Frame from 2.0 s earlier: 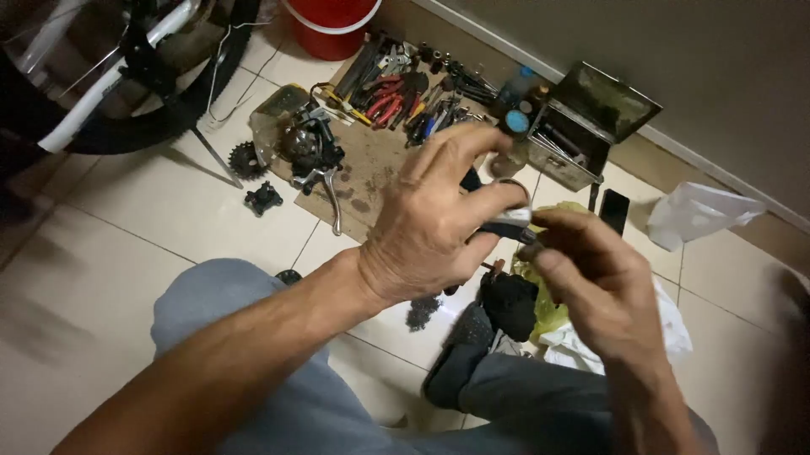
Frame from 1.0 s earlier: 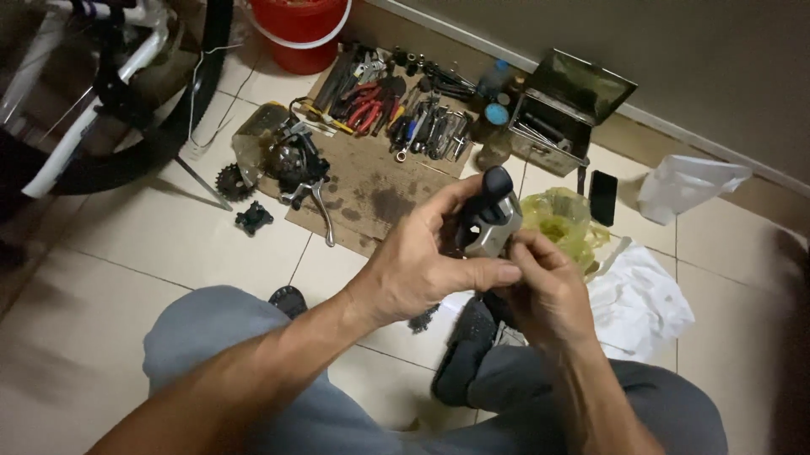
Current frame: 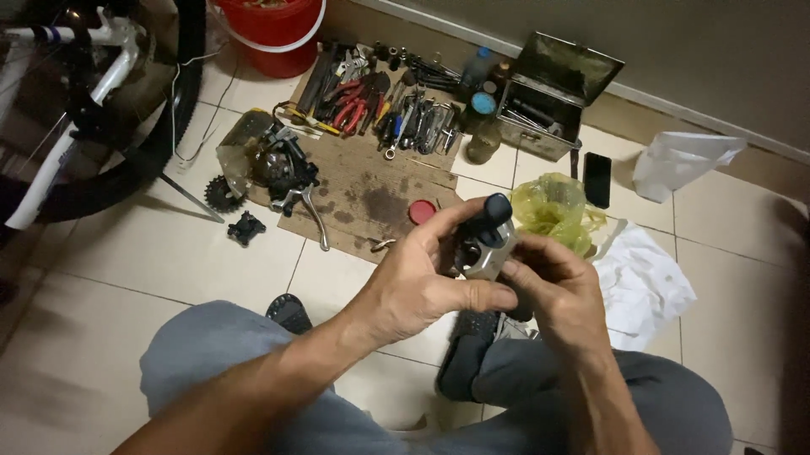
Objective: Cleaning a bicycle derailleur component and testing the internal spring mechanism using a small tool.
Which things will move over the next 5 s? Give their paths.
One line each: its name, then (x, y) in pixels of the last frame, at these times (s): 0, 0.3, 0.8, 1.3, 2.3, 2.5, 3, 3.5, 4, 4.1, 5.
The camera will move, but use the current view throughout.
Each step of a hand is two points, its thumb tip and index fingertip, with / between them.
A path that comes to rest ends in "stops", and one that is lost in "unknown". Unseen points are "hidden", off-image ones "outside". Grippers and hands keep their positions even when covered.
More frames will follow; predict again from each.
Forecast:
black and silver bicycle gear shifter: (485, 243) (494, 252) (493, 261) (481, 251) (484, 259) (475, 257) (471, 259) (472, 263) (465, 270) (463, 275) (468, 300)
left hand: (507, 298)/(496, 205) (518, 313)/(499, 205) (527, 321)/(492, 210) (518, 299)/(470, 206) (511, 303)/(468, 215) (505, 303)/(463, 216) (502, 304)/(474, 215) (498, 275)/(494, 251) (499, 267)/(505, 250) (501, 272)/(516, 262) (497, 261)/(515, 257)
right hand: (505, 267)/(504, 242) (506, 262)/(507, 259) (490, 276)/(489, 256) (551, 256)/(545, 231) (618, 233)/(626, 232) (607, 240)/(609, 233) (610, 246)/(617, 224) (590, 252)/(583, 233) (580, 246)/(568, 228) (583, 245)/(574, 228) (576, 250)/(568, 232)

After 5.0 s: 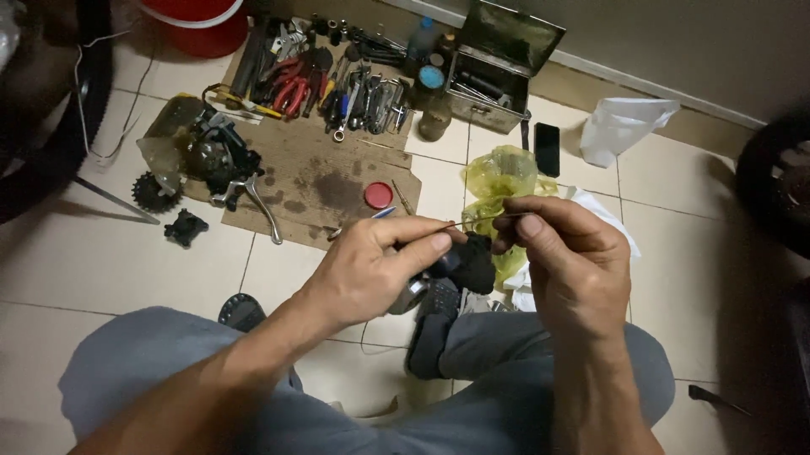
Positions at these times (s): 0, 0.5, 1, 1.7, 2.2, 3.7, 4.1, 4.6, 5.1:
thin metal shifter cable: (478, 220) (481, 221) (474, 228) (473, 232) (453, 234) (436, 250) (437, 247) (439, 248) (436, 257)
left hand: (444, 240)/(463, 234) (447, 246)/(465, 233) (448, 252)/(466, 246) (453, 246)/(460, 228) (445, 239)/(455, 228) (426, 257)/(434, 253) (423, 253)/(437, 247) (429, 253)/(436, 244) (427, 259)/(431, 254)
right hand: (522, 222)/(513, 204) (524, 218)/(513, 198) (519, 216)/(517, 205) (501, 225)/(507, 230) (462, 236)/(467, 229) (439, 255)/(439, 245) (440, 251)/(438, 242) (443, 255)/(448, 245) (437, 265)/(440, 256)

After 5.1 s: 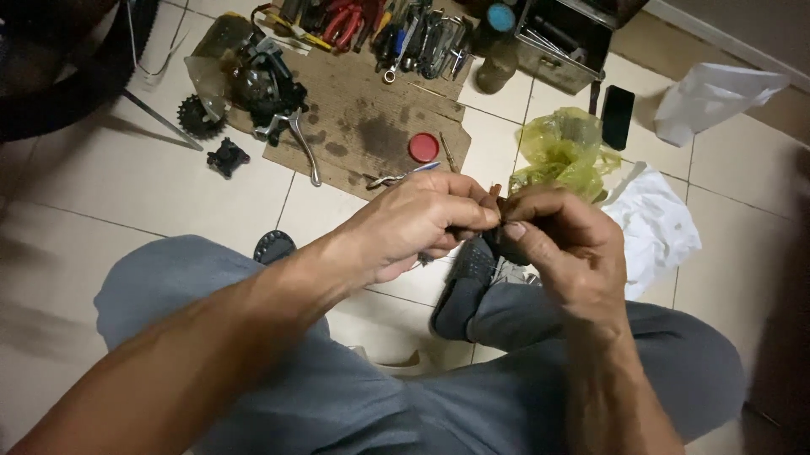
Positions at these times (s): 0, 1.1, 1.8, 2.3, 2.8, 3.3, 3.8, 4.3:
thin metal shifter cable: (502, 220) (506, 211) (502, 206) (503, 202) (484, 200) (489, 220) (503, 199) (510, 198)
left hand: (495, 221)/(498, 216) (500, 215)/(507, 206) (487, 211)/(492, 205) (498, 206)/(501, 206) (455, 149)/(453, 160) (451, 182)/(465, 186) (499, 204)/(505, 187) (504, 201)/(507, 191)
right hand: (501, 230)/(506, 220) (511, 212)/(515, 207) (511, 209)/(515, 192) (513, 206)/(517, 169) (547, 187)/(547, 182) (518, 209)/(521, 201) (510, 211)/(505, 204) (514, 209)/(515, 204)

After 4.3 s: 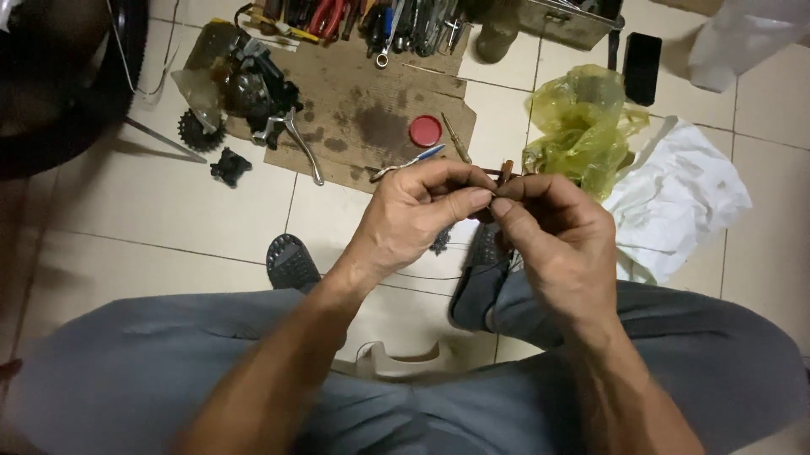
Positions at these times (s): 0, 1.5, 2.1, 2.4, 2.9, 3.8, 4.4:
left hand: (486, 198)/(491, 185) (487, 200)/(493, 200) (498, 198)/(505, 197) (496, 207)/(500, 205) (493, 201)/(499, 188) (497, 190)/(486, 192) (488, 192)/(493, 179)
right hand: (499, 206)/(500, 199) (511, 194)/(510, 196) (513, 201)/(510, 201) (512, 203)/(510, 203) (504, 208)/(503, 199) (485, 211)/(490, 198) (490, 215)/(490, 206)

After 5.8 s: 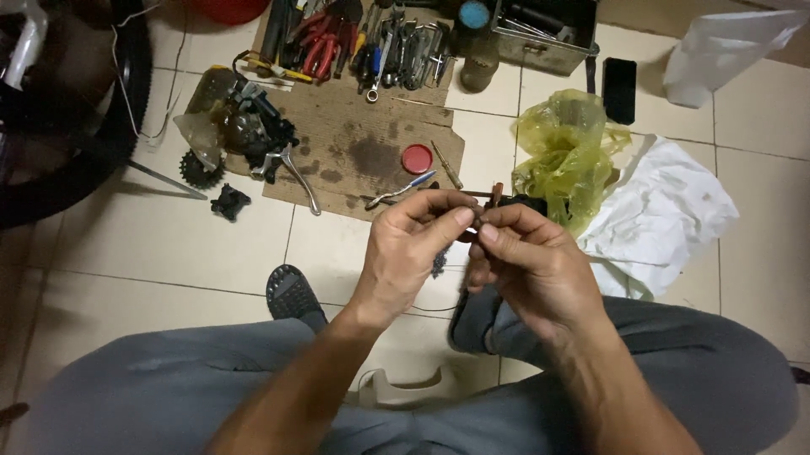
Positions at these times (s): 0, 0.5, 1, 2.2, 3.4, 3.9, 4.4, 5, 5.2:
thin metal shifter cable: (476, 222) (471, 212) (472, 217) (466, 221) (461, 228) (464, 225) (470, 219) (500, 219) (489, 219)
left hand: (470, 213)/(471, 200) (462, 212)/(462, 208) (464, 218)/(464, 214) (472, 222)/(469, 221) (471, 222)/(473, 223) (471, 227)/(475, 224) (473, 223)/(475, 221) (479, 218)/(479, 211) (472, 208)/(473, 207)

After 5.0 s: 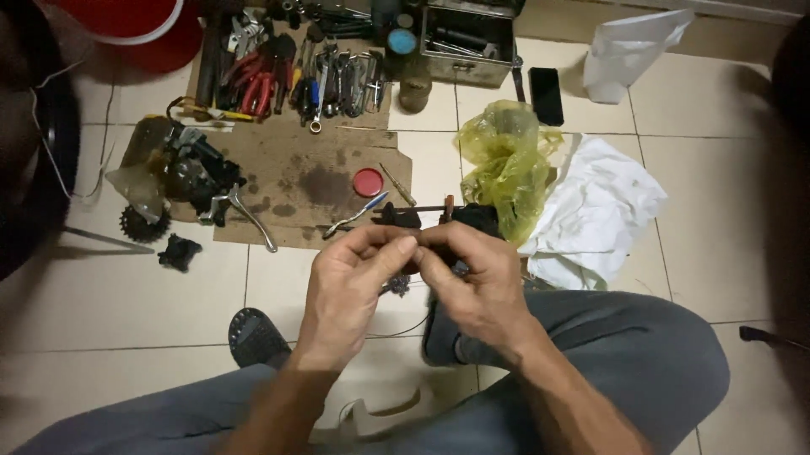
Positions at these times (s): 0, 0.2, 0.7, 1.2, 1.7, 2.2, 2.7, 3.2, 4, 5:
black and silver bicycle gear shifter: hidden hidden hidden hidden (360, 288) (360, 288) (375, 275) (364, 271) (376, 227) (331, 186)
thin metal shifter cable: (418, 245) (410, 246) (406, 247) (398, 251) (391, 247) (401, 179) (401, 132) (365, 109) (365, 109) hidden
left hand: (411, 242)/(412, 234) (403, 233)/(406, 231) (414, 232)/(407, 220) (407, 229)/(413, 226) (416, 164)/(399, 126) (326, 252)/(313, 220) (375, 297)/(361, 255) (354, 283)/(339, 242) (366, 232)/(363, 222) (326, 192)/(329, 189)
right hand: (415, 246)/(410, 244) (407, 254)/(403, 238) (402, 252)/(403, 244) (389, 257)/(389, 254) (415, 207)/(414, 210) (473, 145)/(474, 136) (463, 148)/(464, 148) (383, 268)/(389, 258) (384, 243)/(383, 239) (461, 278)/(453, 260)

